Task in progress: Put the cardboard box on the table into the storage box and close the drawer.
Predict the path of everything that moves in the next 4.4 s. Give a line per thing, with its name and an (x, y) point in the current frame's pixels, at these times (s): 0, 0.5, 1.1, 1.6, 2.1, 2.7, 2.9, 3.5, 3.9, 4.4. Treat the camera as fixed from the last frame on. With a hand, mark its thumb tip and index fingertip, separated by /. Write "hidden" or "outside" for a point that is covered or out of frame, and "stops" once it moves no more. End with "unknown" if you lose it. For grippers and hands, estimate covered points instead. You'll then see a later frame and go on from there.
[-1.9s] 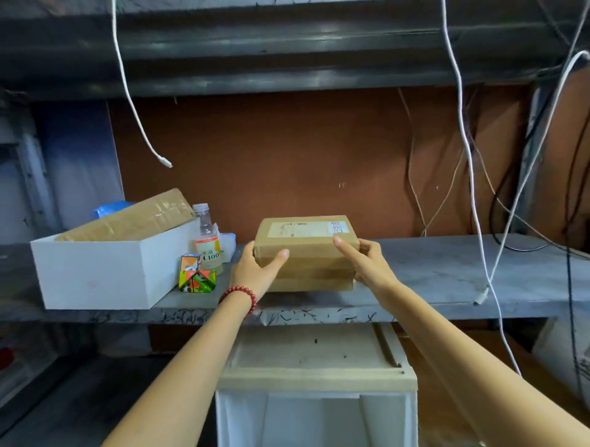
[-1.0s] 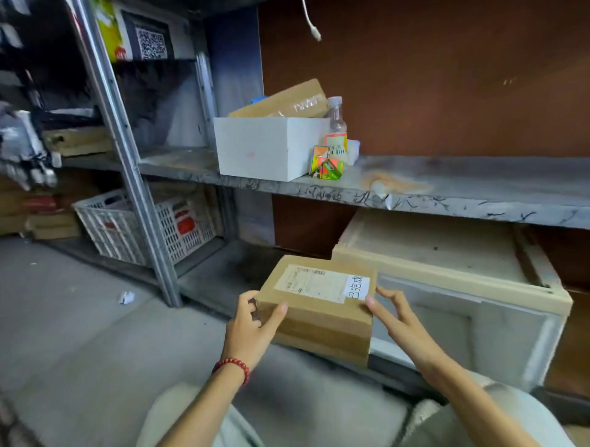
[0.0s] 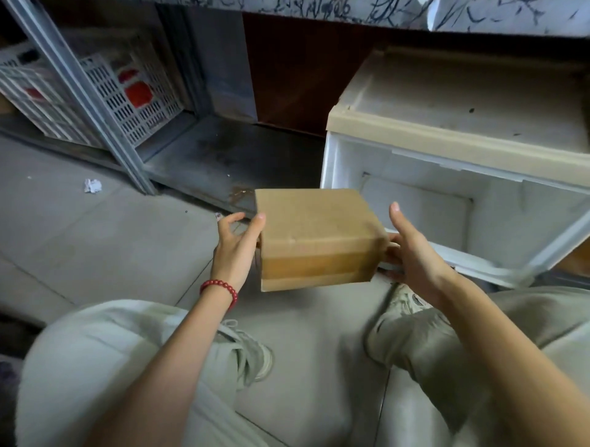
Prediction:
taped brown cardboard box with white label: (318, 238) (328, 224) (324, 230) (406, 201) outside hidden hidden outside outside outside
left hand: (264, 211)/(249, 212) (261, 209)/(275, 211) (280, 222)/(279, 215) (382, 194)/(355, 153) outside unknown
right hand: (387, 204)/(357, 235) (392, 226)/(396, 222) (366, 224)/(370, 227) (476, 195)/(446, 200) unknown

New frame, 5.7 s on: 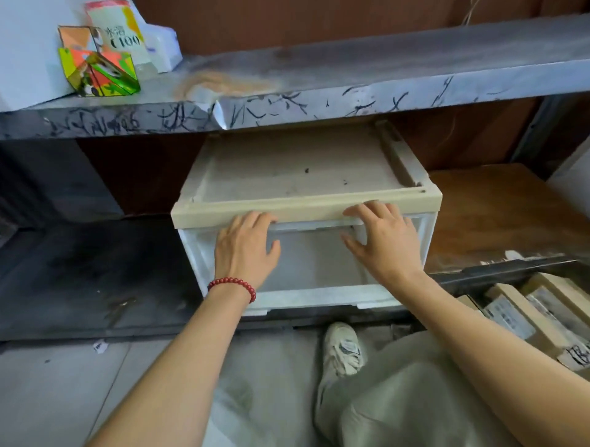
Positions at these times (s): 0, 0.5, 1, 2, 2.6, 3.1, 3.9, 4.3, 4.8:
translucent ribbed plastic drawer door: (309, 226) (307, 226) (303, 243) (311, 300) (311, 303) (304, 288) (305, 258) stops
left hand: (276, 237)/(275, 216) (290, 240)/(285, 224) (295, 254)/(292, 225) (298, 357)/(297, 322) (296, 362)/(301, 329) (294, 368)/(297, 325) (302, 327)/(294, 297) (301, 331)/(296, 298) (296, 285)/(285, 253)
right hand: (344, 233)/(348, 213) (350, 222)/(353, 220) (348, 258)/(354, 246) (355, 354)/(350, 308) (354, 365)/(354, 327) (340, 359)/(345, 326) (331, 325)/(341, 294) (328, 331)/(339, 293) (330, 274)/(340, 244)

